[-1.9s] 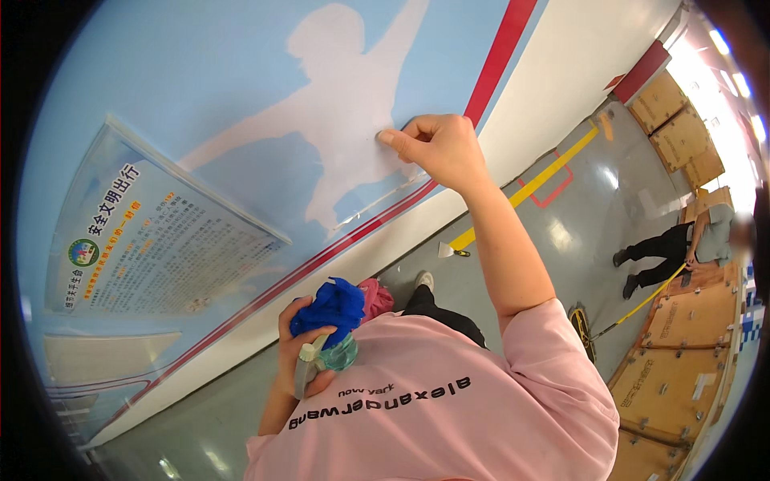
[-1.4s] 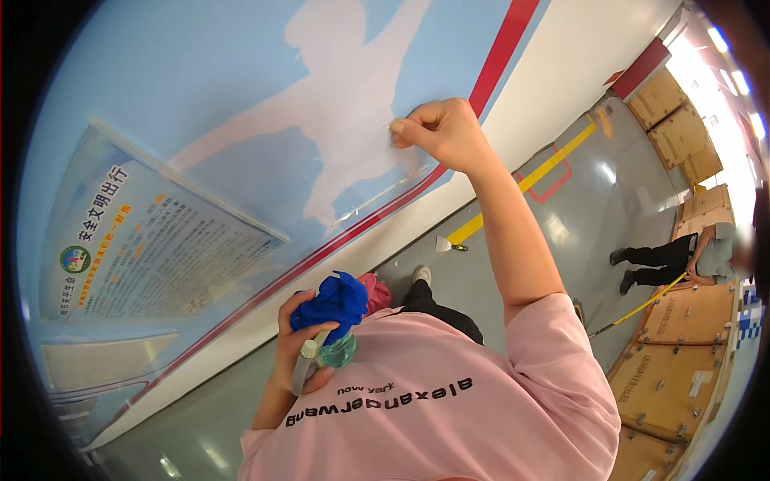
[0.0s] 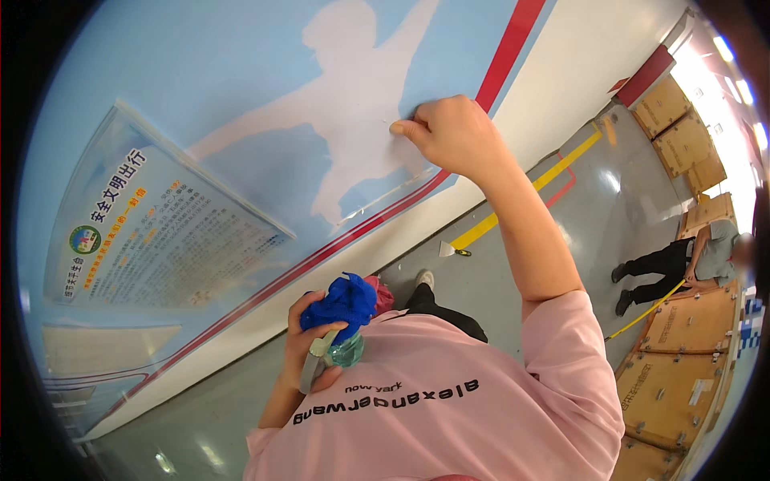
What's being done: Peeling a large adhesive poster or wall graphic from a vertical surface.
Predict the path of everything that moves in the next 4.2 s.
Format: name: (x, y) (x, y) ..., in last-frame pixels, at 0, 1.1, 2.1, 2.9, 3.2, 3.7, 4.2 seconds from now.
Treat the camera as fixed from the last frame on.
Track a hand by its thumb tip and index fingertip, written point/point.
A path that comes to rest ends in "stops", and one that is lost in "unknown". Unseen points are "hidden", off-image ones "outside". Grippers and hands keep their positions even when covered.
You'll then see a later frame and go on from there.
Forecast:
left hand: (344, 346)/(340, 326) (344, 357)/(341, 335) (346, 355)/(345, 329) (341, 368)/(339, 331) (341, 361)/(338, 329) (343, 374)/(337, 331) (340, 353)/(338, 337)
right hand: (392, 130)/(422, 134) (387, 142)/(442, 129) (396, 129)/(427, 120) (401, 140)/(429, 132) (400, 122)/(434, 121) (392, 130)/(438, 120) (427, 130)/(437, 133)

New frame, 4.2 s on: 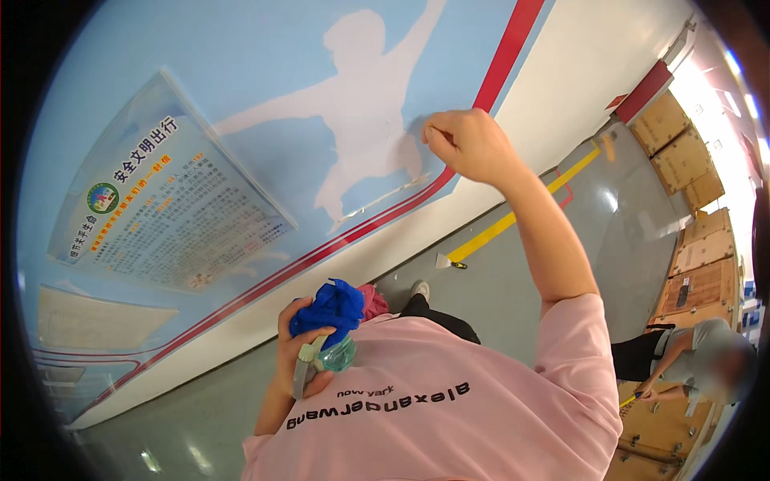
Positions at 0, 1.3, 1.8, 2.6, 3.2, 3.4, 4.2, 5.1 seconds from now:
left hand: (331, 349)/(330, 332) (329, 364)/(330, 325) stops
right hand: (426, 134)/(435, 138) (406, 122)/(391, 155) (395, 160)/(394, 169) (351, 174)/(372, 125) (396, 138)/(399, 132) (404, 142)/(407, 143) (391, 163)/(397, 161) (338, 172)/(348, 119)

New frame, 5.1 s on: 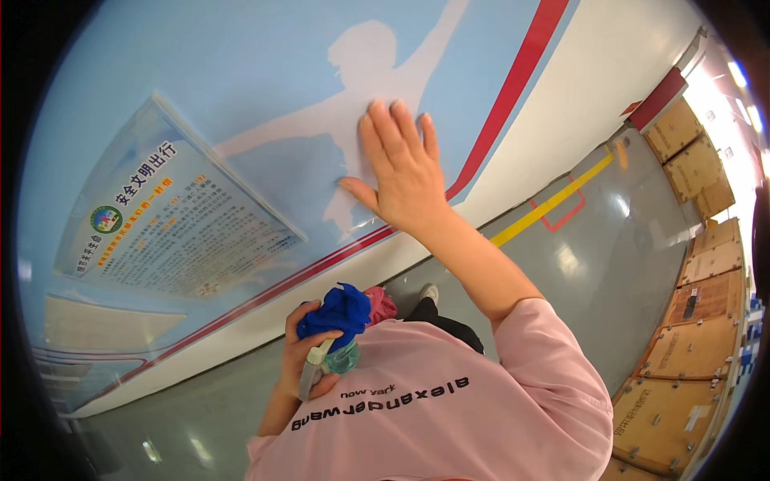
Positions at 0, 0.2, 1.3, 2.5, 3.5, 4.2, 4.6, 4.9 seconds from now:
left hand: (336, 373)/(335, 336) (336, 374)/(331, 337) (337, 377)/(334, 340) (336, 376)/(330, 338) (333, 382)/(322, 329) (346, 386)/(334, 326) (396, 397)/(372, 344) (376, 397)/(350, 351)
right hand: (352, 181)/(363, 128) (389, 226)/(389, 191) (411, 210)/(414, 208) (407, 151)/(431, 160) (395, 189)/(425, 138) (439, 214)/(457, 218) (390, 140)/(420, 140) (440, 217)/(441, 215)

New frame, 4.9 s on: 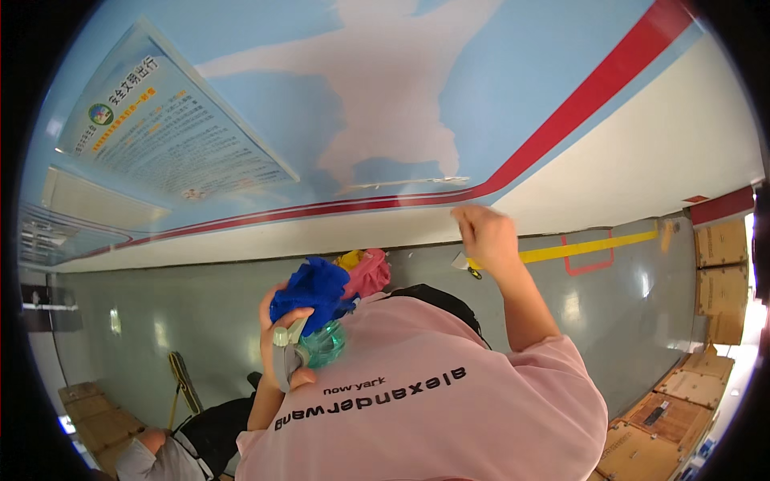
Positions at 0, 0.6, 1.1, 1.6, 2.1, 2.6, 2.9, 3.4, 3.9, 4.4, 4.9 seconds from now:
left hand: (303, 363)/(305, 306) (283, 360)/(289, 302) (265, 346)/(277, 298) (277, 344)/(285, 297) (283, 361)/(289, 302) (278, 342)/(290, 293) (278, 341)/(289, 291) (292, 307)/(281, 272) (288, 303)/(275, 261) (292, 303)/(280, 262) (283, 292)/(274, 255)
right hand: (456, 212)/(458, 209) (354, 187)/(348, 202) (377, 187)/(373, 200) (375, 188)/(376, 202) (370, 189)/(372, 200) (371, 206)/(368, 211) (481, 187)/(484, 184) (472, 180)/(475, 181) (467, 182)/(472, 184) stops

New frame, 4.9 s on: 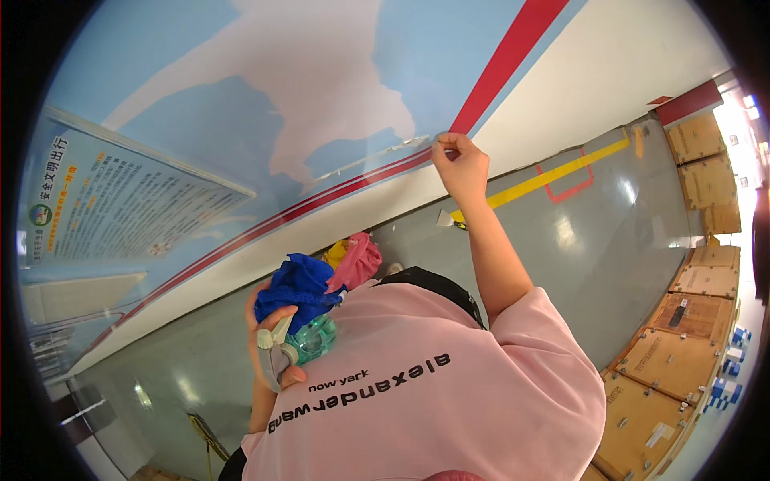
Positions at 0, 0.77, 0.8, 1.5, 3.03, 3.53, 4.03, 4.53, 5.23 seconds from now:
right hand: (434, 144)/(438, 142) (426, 140)/(428, 142) (426, 141)/(428, 143) (425, 146)/(425, 146) (411, 142)/(407, 145) (408, 140)/(404, 144) (408, 140)/(405, 143) (407, 139)/(401, 143) (414, 133)/(402, 145)

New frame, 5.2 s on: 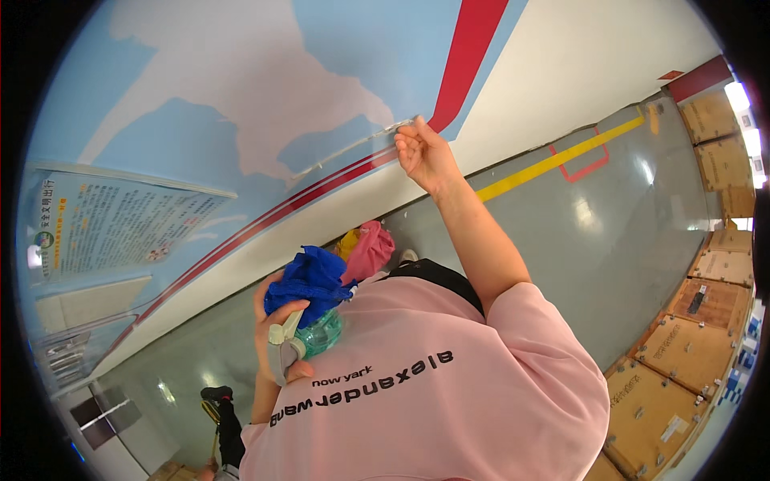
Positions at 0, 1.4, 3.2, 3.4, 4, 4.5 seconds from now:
left hand: (306, 330)/(283, 284) (304, 365)/(296, 302) (315, 376)/(300, 309) stops

